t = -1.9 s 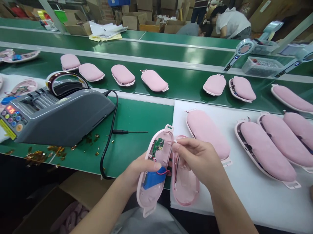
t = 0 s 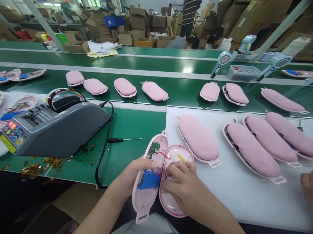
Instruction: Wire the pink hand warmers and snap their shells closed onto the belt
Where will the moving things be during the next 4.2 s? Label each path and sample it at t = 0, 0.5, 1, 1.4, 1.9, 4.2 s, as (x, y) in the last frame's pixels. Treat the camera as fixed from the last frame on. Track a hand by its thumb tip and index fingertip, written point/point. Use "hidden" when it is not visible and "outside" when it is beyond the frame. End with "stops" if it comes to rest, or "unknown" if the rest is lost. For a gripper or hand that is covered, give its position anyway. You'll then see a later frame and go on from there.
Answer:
pink hand warmer: (160, 175) (161, 182) (162, 181) (160, 182) (163, 183) (159, 173)
black-handled screwdriver: (123, 140) (123, 140) (123, 140) (123, 140) (123, 140) (138, 98)
left hand: (158, 166)/(162, 168) (163, 176)/(168, 151) (165, 177)/(165, 144) (166, 178)/(165, 145) (170, 179)/(167, 142) (156, 150)/(164, 149)
right hand: (168, 183)/(163, 189) (167, 153)/(165, 160) (174, 152)/(165, 155) (166, 157)/(168, 168) (168, 159)/(173, 167) (121, 114)/(123, 119)

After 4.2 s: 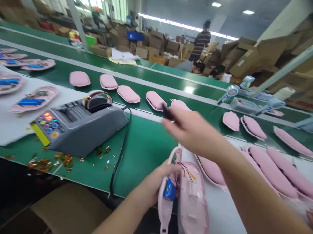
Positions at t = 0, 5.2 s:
pink hand warmer: (180, 192) (192, 198)
left hand: (179, 166)/(183, 166) (185, 177)/(188, 194)
right hand: (163, 128)/(168, 134) (202, 206)/(202, 180)

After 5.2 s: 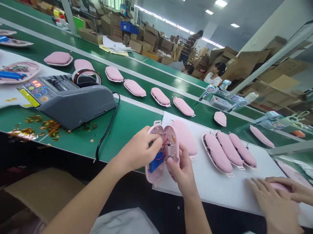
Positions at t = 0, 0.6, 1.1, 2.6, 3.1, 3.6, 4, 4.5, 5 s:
pink hand warmer: (162, 153) (168, 149) (167, 148) (159, 144) (186, 164) outside outside (173, 192) (164, 156)
left hand: (158, 137)/(160, 150) (168, 137)/(169, 119) (160, 140)/(163, 118) (165, 136)/(155, 127) (182, 164)/(189, 152) unknown
right hand: (169, 157)/(172, 143) (173, 152)/(175, 141) (180, 148)/(176, 141) (163, 143)/(159, 140) unknown

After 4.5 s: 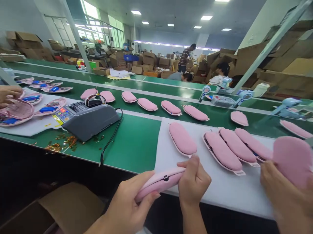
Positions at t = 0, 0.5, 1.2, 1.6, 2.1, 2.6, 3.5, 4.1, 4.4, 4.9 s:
pink hand warmer: (160, 182) (155, 153) (152, 164) (150, 153) (155, 158) (145, 156) (154, 157) (154, 157) (154, 159) (156, 152)
left hand: (153, 192)/(160, 179) (146, 152)/(152, 145) (140, 166)/(145, 157) (141, 154)/(146, 149) (146, 162)/(148, 152) (139, 162)/(146, 151) (149, 158)/(151, 153) (148, 163)/(149, 152) (147, 163)/(148, 155) (151, 150)/(154, 147)
right hand: (194, 158)/(179, 164) (162, 152)/(163, 151) (162, 168)/(161, 161) (161, 153)/(159, 152) (160, 159)/(163, 151) (147, 161)/(148, 153) (161, 159)/(161, 154) (162, 161)/(163, 148) (163, 165)/(160, 153) (162, 154)/(162, 147)

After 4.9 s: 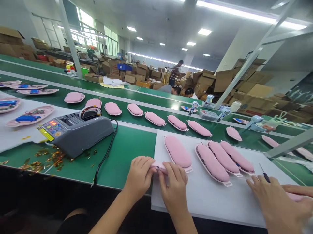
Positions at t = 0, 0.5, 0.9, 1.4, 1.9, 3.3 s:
pink hand warmer: (157, 169) (160, 165) (160, 162) stops
left hand: (153, 167)/(155, 163) (154, 165)/(157, 162) (155, 164)/(158, 157) (155, 166)/(158, 159) (156, 164)/(158, 158) (156, 164)/(158, 155)

